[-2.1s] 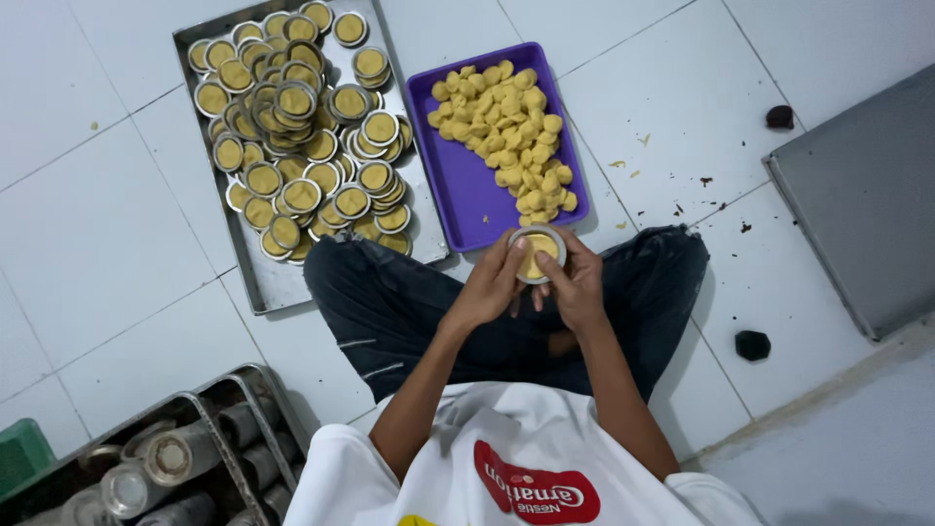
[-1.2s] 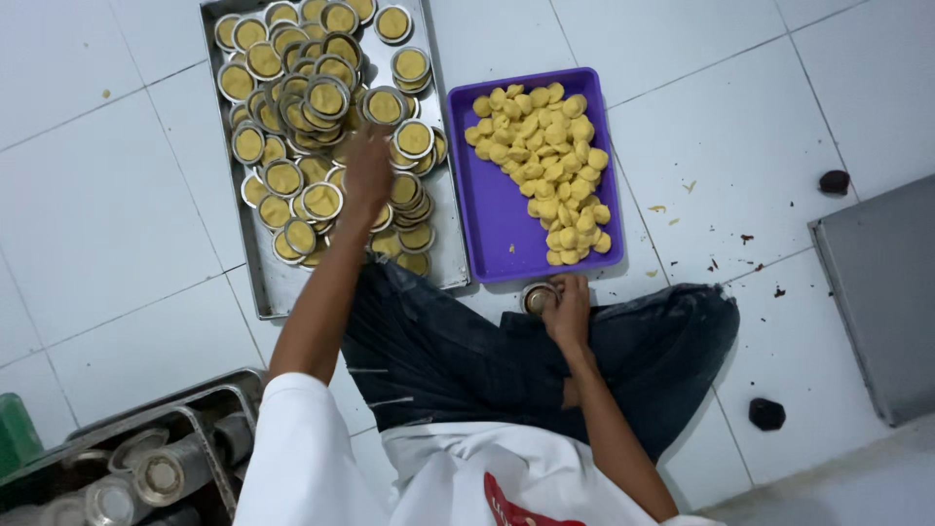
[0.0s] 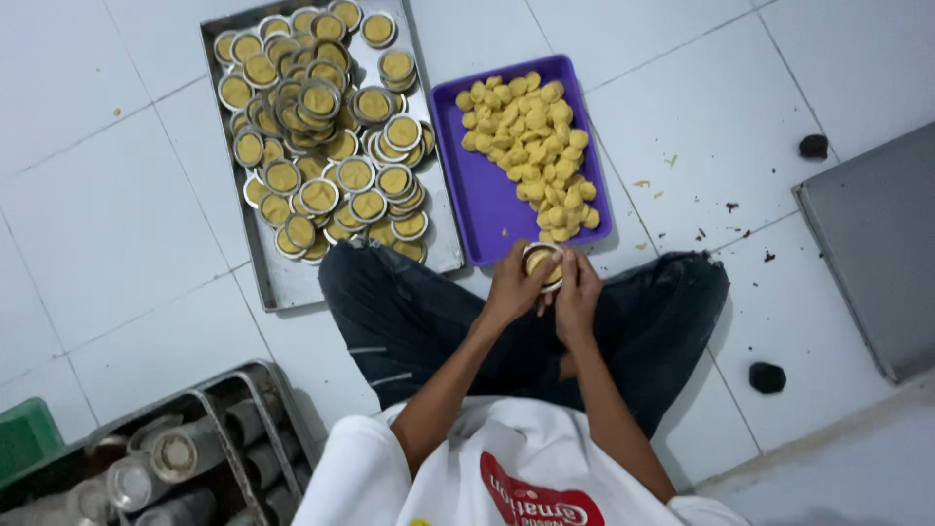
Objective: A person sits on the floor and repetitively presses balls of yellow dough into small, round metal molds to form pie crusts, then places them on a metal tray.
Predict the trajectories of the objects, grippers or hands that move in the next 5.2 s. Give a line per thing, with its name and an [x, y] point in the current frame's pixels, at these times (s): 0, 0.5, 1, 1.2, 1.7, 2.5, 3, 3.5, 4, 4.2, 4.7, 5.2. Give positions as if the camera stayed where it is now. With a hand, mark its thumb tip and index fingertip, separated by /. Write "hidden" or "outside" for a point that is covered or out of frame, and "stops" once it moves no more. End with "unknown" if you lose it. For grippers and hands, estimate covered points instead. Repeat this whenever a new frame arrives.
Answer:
round metal mold: [542, 266] [533, 268] [352, 180] [352, 179] [353, 177] [353, 177] [353, 177] hidden hidden hidden hidden hidden
round metal mold: [532, 281] [535, 282] [538, 283] [538, 281] [553, 274] [554, 275] [539, 296] [345, 186] [329, 195] stops
round metal mold: hidden hidden hidden hidden [532, 282] hidden hidden [536, 280] [535, 286] [535, 283] [535, 287] [529, 263]
yellow dough ball: [539, 263] [533, 270] [352, 180] [352, 179] [353, 177] [353, 177] [353, 177] hidden hidden hidden hidden hidden
yellow dough ball: hidden hidden hidden hidden [483, 136] [554, 281] [539, 302] [344, 186] [329, 195] stops
yellow dough ball: hidden hidden hidden hidden hidden hidden hidden hidden hidden hidden [479, 158] [527, 266]
left hand: [564, 264]/[547, 260] [530, 258]/[532, 253] [347, 179]/[347, 163] [346, 144]/[349, 126] [492, 143]/[482, 158] [559, 255]/[553, 258] [545, 268]/[552, 277] [349, 199]/[352, 173] [481, 169]/[470, 159] [514, 175]/[470, 161] [486, 148]/[484, 172] [524, 248]/[530, 252]
right hand: [569, 254]/[553, 254] [539, 264]/[537, 245] [542, 291]/[549, 270] [555, 286]/[555, 272] [568, 288]/[567, 269] [572, 257]/[566, 254] [556, 267]/[560, 270] [545, 285]/[547, 272] [552, 285]/[553, 267] [546, 285]/[551, 270] [542, 286]/[539, 275] [550, 250]/[547, 241]

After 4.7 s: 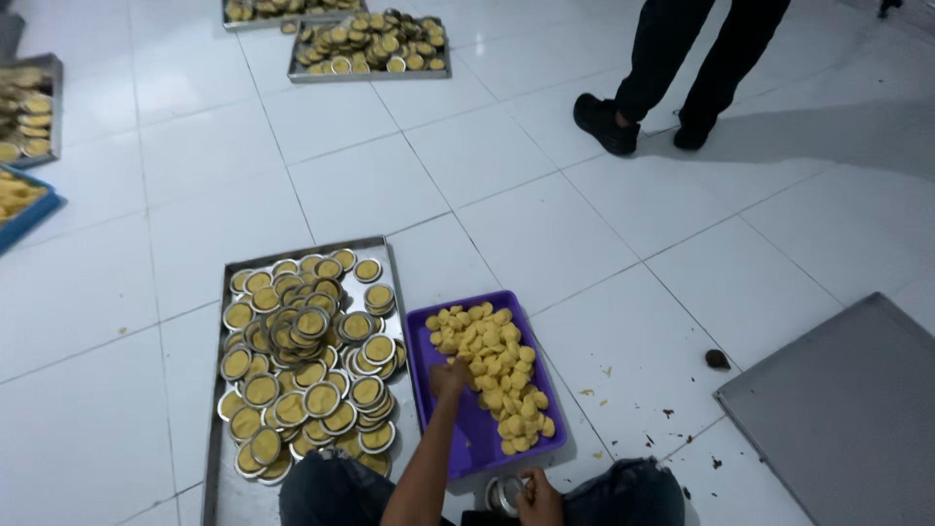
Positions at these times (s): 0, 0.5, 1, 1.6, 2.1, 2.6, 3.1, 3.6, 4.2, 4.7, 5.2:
round metal mold: [516, 492] [508, 464] [519, 464] [514, 466] [304, 391] [314, 395] [314, 395] [314, 395] [314, 395] [314, 395] hidden
round metal mold: [497, 495] hidden hidden hidden [510, 484] [509, 488] [518, 484] [504, 459] [497, 463] [441, 430] [308, 377]
yellow dough ball: [457, 362] [507, 464] [518, 467] [512, 474] [395, 427] [314, 395] [314, 395] [314, 395] [314, 395] [314, 395] hidden
yellow dough ball: hidden hidden hidden hidden hidden hidden [439, 315] [499, 464] [497, 462] [444, 430] [394, 406]
left hand: [463, 354]/[461, 375] [502, 447]/[508, 451] [524, 450]/[524, 449] [499, 444]/[506, 445] [330, 385]/[321, 390] [426, 343]/[414, 342] [462, 331]/[447, 324] [510, 467]/[502, 459] [500, 456]/[511, 473] [435, 421]/[441, 418] [340, 360]/[320, 353]
right hand: [522, 491]/[519, 479] [526, 449]/[523, 440] [528, 443]/[524, 434] [514, 440]/[516, 443] [517, 476]/[520, 455] [519, 483]/[518, 463] [532, 479]/[530, 470] [525, 450]/[519, 438] [502, 465]/[503, 445] [498, 467]/[490, 458] [511, 515]/[514, 507]

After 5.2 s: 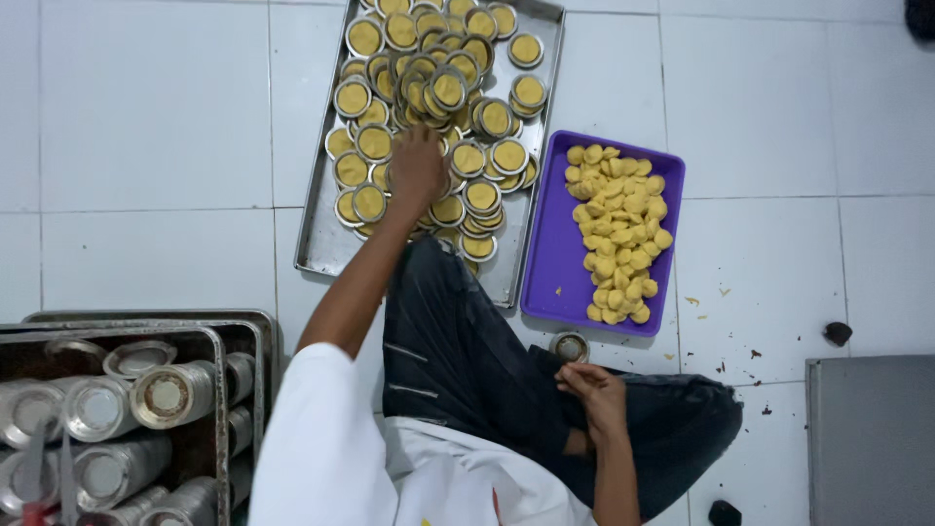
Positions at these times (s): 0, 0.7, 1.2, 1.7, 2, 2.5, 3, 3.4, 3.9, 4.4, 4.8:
round metal mold: [416, 158] [458, 178] [619, 350] [540, 282] [399, 175] [414, 192] stops
round metal mold: [568, 348] [568, 348] [566, 347] [564, 346] [564, 345] [565, 350] [576, 352] [617, 336] [632, 351] [617, 360] [587, 368]
yellow dough ball: [512, 239] [455, 176] [616, 346] [536, 278] [488, 244] [414, 192] stops
yellow dough ball: hidden hidden hidden hidden hidden hidden [564, 215] [618, 340] [631, 349] [618, 361] [589, 370]
left hand: [452, 154]/[433, 134] [467, 186]/[448, 180] [625, 340]/[608, 356] [508, 269]/[512, 267] [410, 176]/[412, 164] [581, 198]/[594, 187] [572, 222]/[572, 211] [620, 337]/[613, 328] [645, 351]/[637, 352] [619, 353]/[608, 338] [587, 358]/[578, 347]
right hand: [563, 373]/[568, 367] [560, 344]/[558, 338] [620, 345]/[622, 326] [558, 332]/[570, 312] [572, 349]/[579, 335] [577, 355]/[581, 342] [593, 352]/[591, 353] [632, 340]/[628, 327] [641, 342]/[639, 334] [635, 347]/[636, 333] [606, 364]/[606, 352]

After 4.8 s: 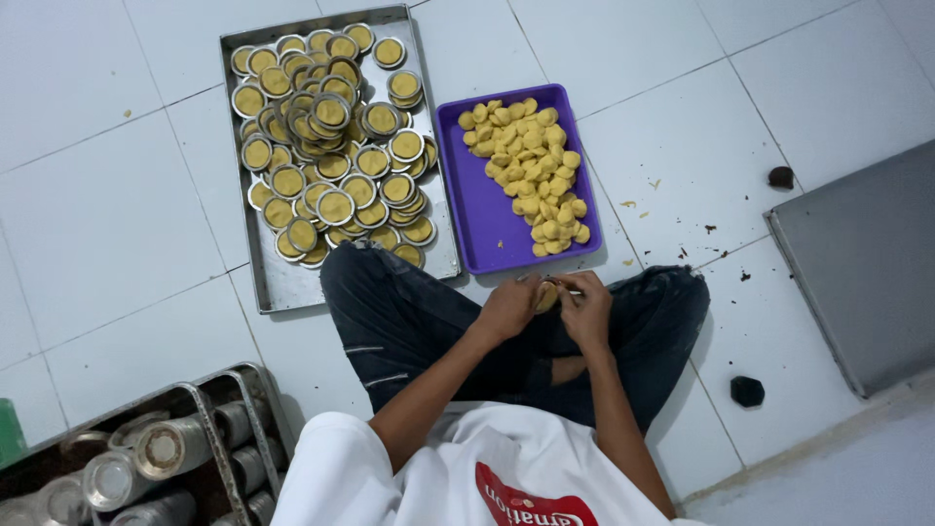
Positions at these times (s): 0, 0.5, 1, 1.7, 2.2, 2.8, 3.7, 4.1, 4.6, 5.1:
round metal mold: [544, 295] [539, 295] [534, 292] [374, 194] [374, 194] [374, 194] [374, 194] hidden hidden hidden
round metal mold: hidden hidden hidden [532, 287] [549, 282] [561, 258] [510, 259] [366, 181] stops
round metal mold: hidden hidden hidden hidden [526, 292] hidden hidden [532, 291] [551, 282] [552, 272]
yellow dough ball: [545, 297] [539, 299] [535, 295] [374, 194] [374, 194] [374, 194] [374, 194] hidden hidden hidden
yellow dough ball: hidden hidden hidden hidden [562, 144] [567, 255] [512, 261] [440, 220] [370, 181] [370, 181]
yellow dough ball: hidden hidden hidden hidden hidden hidden hidden hidden [524, 197] [548, 273]
left hand: [545, 289]/[538, 284] [547, 278]/[525, 266] [533, 270]/[532, 294] [386, 190]/[414, 193] [576, 170]/[571, 161] [571, 259]/[551, 245] [502, 250]/[508, 253] [355, 182]/[350, 153] [550, 221]/[537, 211] [552, 263]/[547, 261]
right hand: [562, 286]/[556, 275] [555, 294]/[557, 269] [544, 278]/[537, 275] [541, 286]/[547, 283] [563, 283]/[561, 280] [586, 254]/[574, 253] [526, 261]/[528, 254] [541, 291]/[543, 277] [557, 287]/[559, 269] [572, 265]/[562, 257]

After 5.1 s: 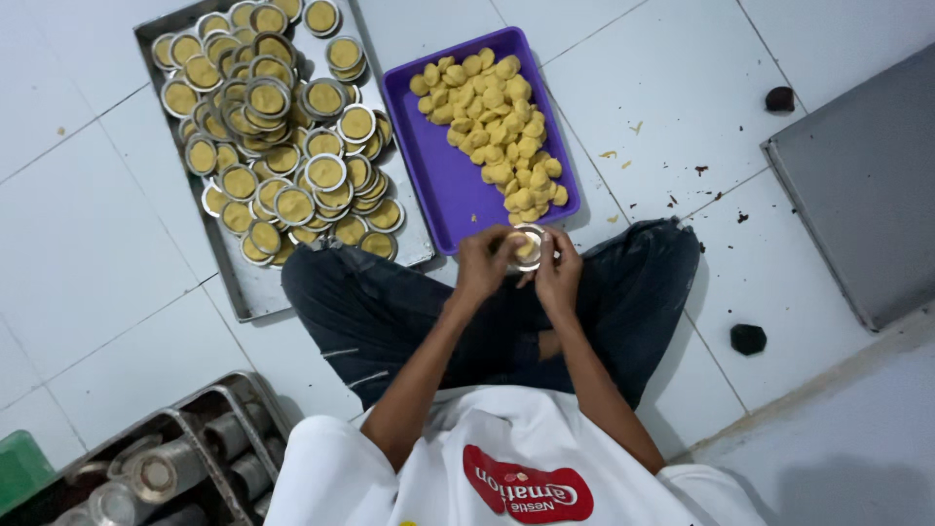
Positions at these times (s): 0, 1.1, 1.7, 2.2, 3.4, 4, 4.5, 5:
round metal mold: [527, 247] [457, 246] [328, 179] stops
round metal mold: hidden hidden [512, 265] [534, 250] [513, 270] [477, 261] [262, 192] [286, 201]
yellow dough ball: [523, 248] [457, 246] [328, 179] stops
yellow dough ball: hidden hidden hidden [486, 174] [513, 270] [479, 260] [374, 228] [286, 201]
left hand: [526, 238]/[522, 235] [446, 244]/[450, 242] [382, 166]/[384, 142] [496, 201]/[497, 184] [510, 245]/[520, 261] [469, 251]/[480, 249] [285, 194]/[266, 165] [534, 215]/[528, 199]
right hand: [548, 236]/[538, 228] [492, 261]/[489, 237] [527, 263]/[528, 250] [544, 259]/[545, 237] [520, 255]/[522, 235] [479, 275]/[480, 245] [524, 273]/[522, 258] [530, 270]/[530, 251]

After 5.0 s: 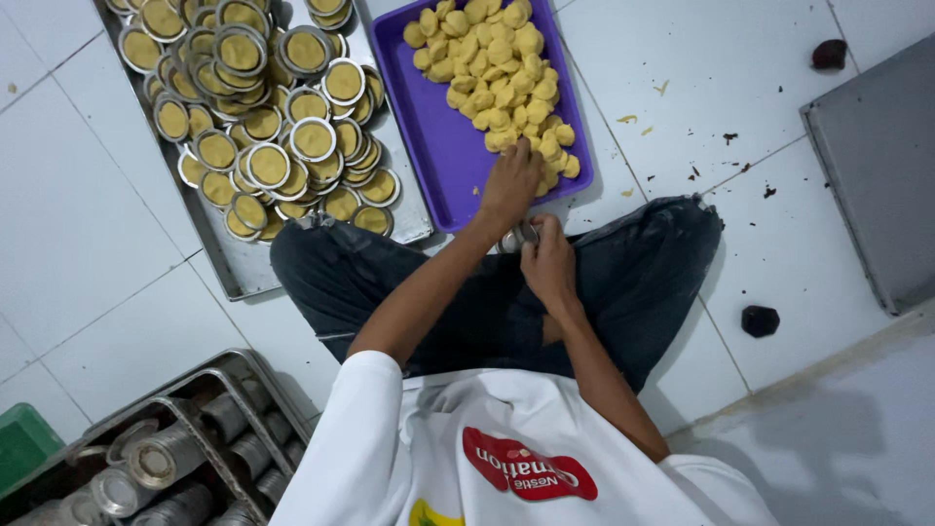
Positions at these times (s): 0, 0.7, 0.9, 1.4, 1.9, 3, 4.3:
round metal mold: [526, 232] [528, 231] [524, 229] [517, 236] [449, 223] [291, 181] [291, 181]
round metal mold: hidden hidden hidden hidden hidden [543, 248] [521, 247]
yellow dough ball: hidden [505, 222] [520, 231] [517, 234] [449, 222] [291, 181] [291, 181]
yellow dough ball: hidden hidden hidden hidden hidden [508, 159] [523, 248]
left hand: [540, 177]/[535, 160] [504, 209]/[508, 208] [532, 234]/[521, 223] [519, 230]/[520, 236] [438, 218]/[441, 219] [514, 159]/[504, 166] [529, 234]/[527, 237]
right hand: [535, 241]/[536, 220] [552, 221]/[542, 214] [553, 213]/[537, 211] [528, 223]/[526, 205] [481, 248]/[483, 217] [555, 247]/[551, 225] [545, 224]/[531, 237]

